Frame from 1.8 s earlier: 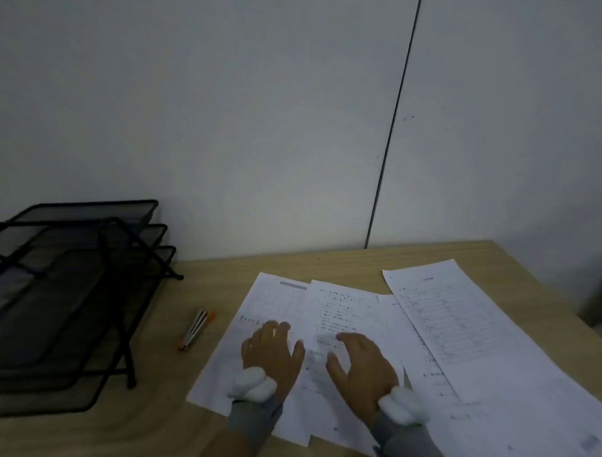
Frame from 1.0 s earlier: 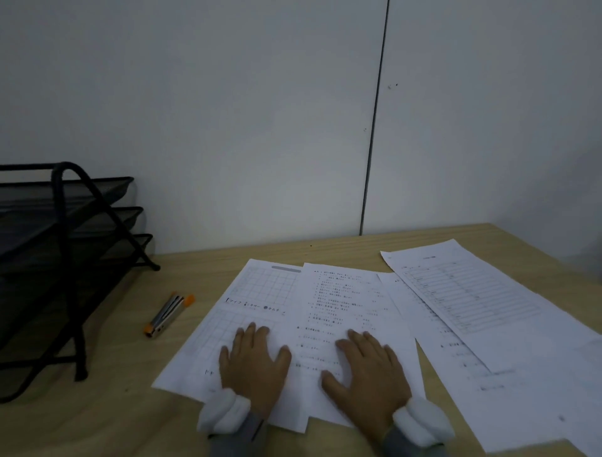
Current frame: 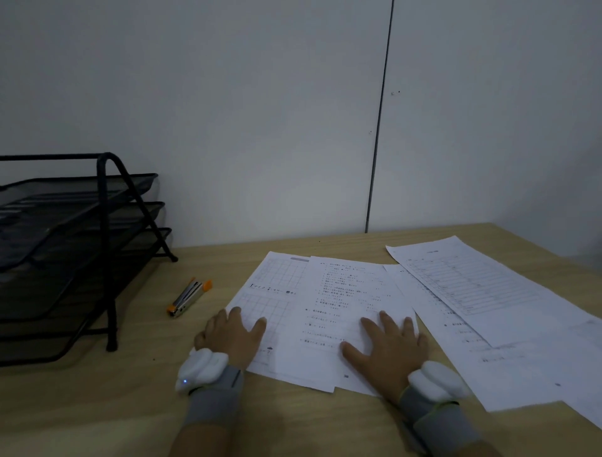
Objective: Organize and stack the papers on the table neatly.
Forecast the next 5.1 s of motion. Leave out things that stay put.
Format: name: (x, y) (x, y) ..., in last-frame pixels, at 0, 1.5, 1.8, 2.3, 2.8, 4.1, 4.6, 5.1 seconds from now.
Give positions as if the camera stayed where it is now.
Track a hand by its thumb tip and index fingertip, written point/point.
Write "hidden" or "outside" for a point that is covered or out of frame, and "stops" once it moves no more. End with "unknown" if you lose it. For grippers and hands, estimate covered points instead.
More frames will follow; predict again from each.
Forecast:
stack of white printed papers: (362, 311) (378, 314) (368, 311) (347, 322) (341, 321) (328, 333) stops
left hand: (261, 314)/(235, 304) (306, 324)/(277, 303) (302, 316)/(278, 307) (319, 334)/(283, 307) (303, 326)/(265, 320) (306, 336)/(271, 308) (309, 336)/(273, 301) (308, 339)/(269, 300)
right hand: (340, 340)/(360, 312) (363, 333)/(385, 310) (361, 314)/(377, 303) (367, 319)/(383, 328) (383, 315)/(416, 302) (368, 314)/(398, 329) (368, 328)/(382, 332) (370, 328)/(387, 322)

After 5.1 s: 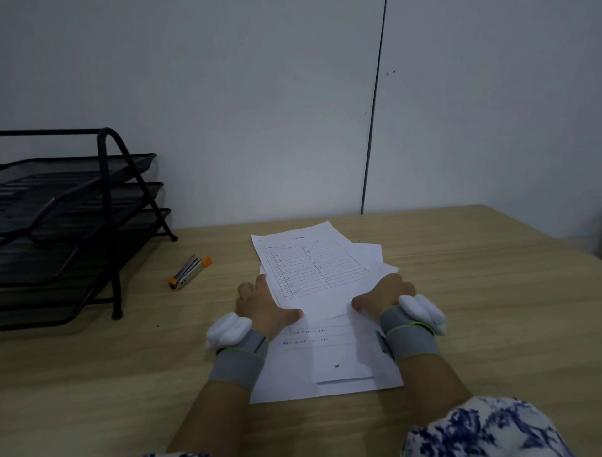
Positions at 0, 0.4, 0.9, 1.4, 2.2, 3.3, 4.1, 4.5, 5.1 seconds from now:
stack of white printed papers: (322, 304) (325, 305) (326, 306) (324, 312) (316, 199) (301, 211) (298, 210) (290, 214) (286, 258)
left hand: (302, 309)/(266, 275) (306, 309)/(270, 276) (306, 306)/(278, 279) (289, 287)/(284, 280) (281, 211)/(284, 189) (234, 171)/(225, 157) (240, 267)/(247, 257) (231, 272)/(245, 271) (191, 284)/(178, 280)
right hand: (361, 300)/(377, 294) (368, 300)/(378, 304) (367, 294)/(377, 295) (366, 294)/(369, 295) (368, 225)/(358, 229) (367, 197)/(371, 181) (348, 262)/(346, 254) (343, 266)/(339, 258) (343, 274)/(337, 270)

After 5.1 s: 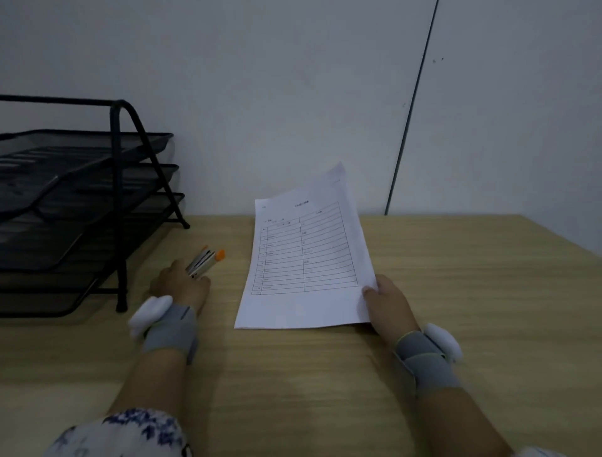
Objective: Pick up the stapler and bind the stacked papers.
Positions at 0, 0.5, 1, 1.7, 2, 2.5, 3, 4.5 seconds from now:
stack of white printed papers: (306, 259) (303, 262) (284, 286) (337, 346) (341, 360) (338, 365) (332, 359) (327, 345)
orange and silver stapler: (203, 263) (213, 238) (229, 233) (324, 276) (327, 288) (327, 327) (313, 283) (302, 260)
left hand: (200, 278)/(187, 272) (212, 243)/(214, 257) (221, 247)/(240, 244) (307, 291)/(320, 288) (308, 302)/(321, 301) (286, 271)/(290, 264) (285, 273)/(296, 271) (285, 263)/(296, 254)
right hand: (368, 283)/(361, 277) (368, 286)/(359, 278) (359, 298)/(347, 294) (333, 271)/(345, 261) (337, 268)/(328, 286) (308, 290)/(308, 298) (301, 288)/(305, 260) (306, 256)/(285, 237)

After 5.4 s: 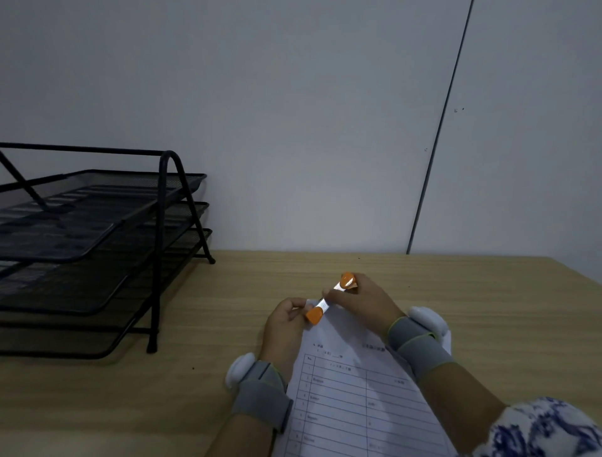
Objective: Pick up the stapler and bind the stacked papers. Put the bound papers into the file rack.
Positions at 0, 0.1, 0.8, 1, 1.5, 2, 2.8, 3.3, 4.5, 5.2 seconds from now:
stack of white printed papers: (357, 396) (357, 396) (362, 396) (363, 400) (365, 403) (365, 403) (333, 393) (329, 344) (266, 325) (217, 325)
orange and silver stapler: (330, 299) (332, 298) (333, 289) (329, 289) (348, 291) (382, 316) (394, 348) stops
black mesh sliding tray: (83, 273) (83, 273) (83, 273) (83, 273) (83, 273) (83, 273) (83, 273) (83, 273) (26, 280) outside
left hand: (313, 304)/(318, 304) (315, 305)/(321, 306) (325, 304)/(332, 300) (324, 310)/(328, 301) (328, 328)/(328, 312) (322, 318)/(326, 313) (252, 301)/(253, 292) (267, 321)/(276, 320) (55, 307)/(66, 310) outside/(20, 383)
right hand: (323, 286)/(335, 290) (323, 288)/(335, 288) (324, 280)/(330, 284) (322, 282)/(327, 282) (344, 281)/(351, 285) (375, 314)/(389, 317) (405, 355)/(403, 371) (405, 348)/(391, 348) (337, 342)/(326, 337) (298, 334)/(285, 335)

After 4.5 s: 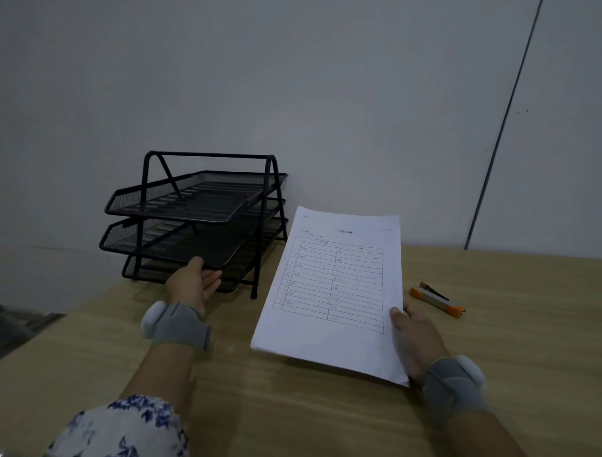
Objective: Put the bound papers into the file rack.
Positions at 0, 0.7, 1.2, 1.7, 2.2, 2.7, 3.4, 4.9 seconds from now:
stack of white printed papers: (337, 287) (305, 280) (294, 242) (257, 255) (252, 285) (234, 292) (206, 308) (154, 268)
black mesh sliding tray: (188, 240) (161, 255) (134, 255) stops
left hand: (202, 259)/(206, 263) (181, 282)/(197, 295) (256, 278)/(256, 268) (176, 282)/(184, 274) (175, 291)/(180, 289) (150, 289)/(155, 287) (108, 299)/(114, 308) (92, 279)/(96, 285)
right hand: (393, 304)/(384, 301) (363, 291)/(353, 292) (353, 266)/(346, 259) (301, 282)/(295, 266) (289, 311)/(273, 307) (285, 293)/(277, 300) (301, 275)/(288, 285) (327, 337)/(325, 327)

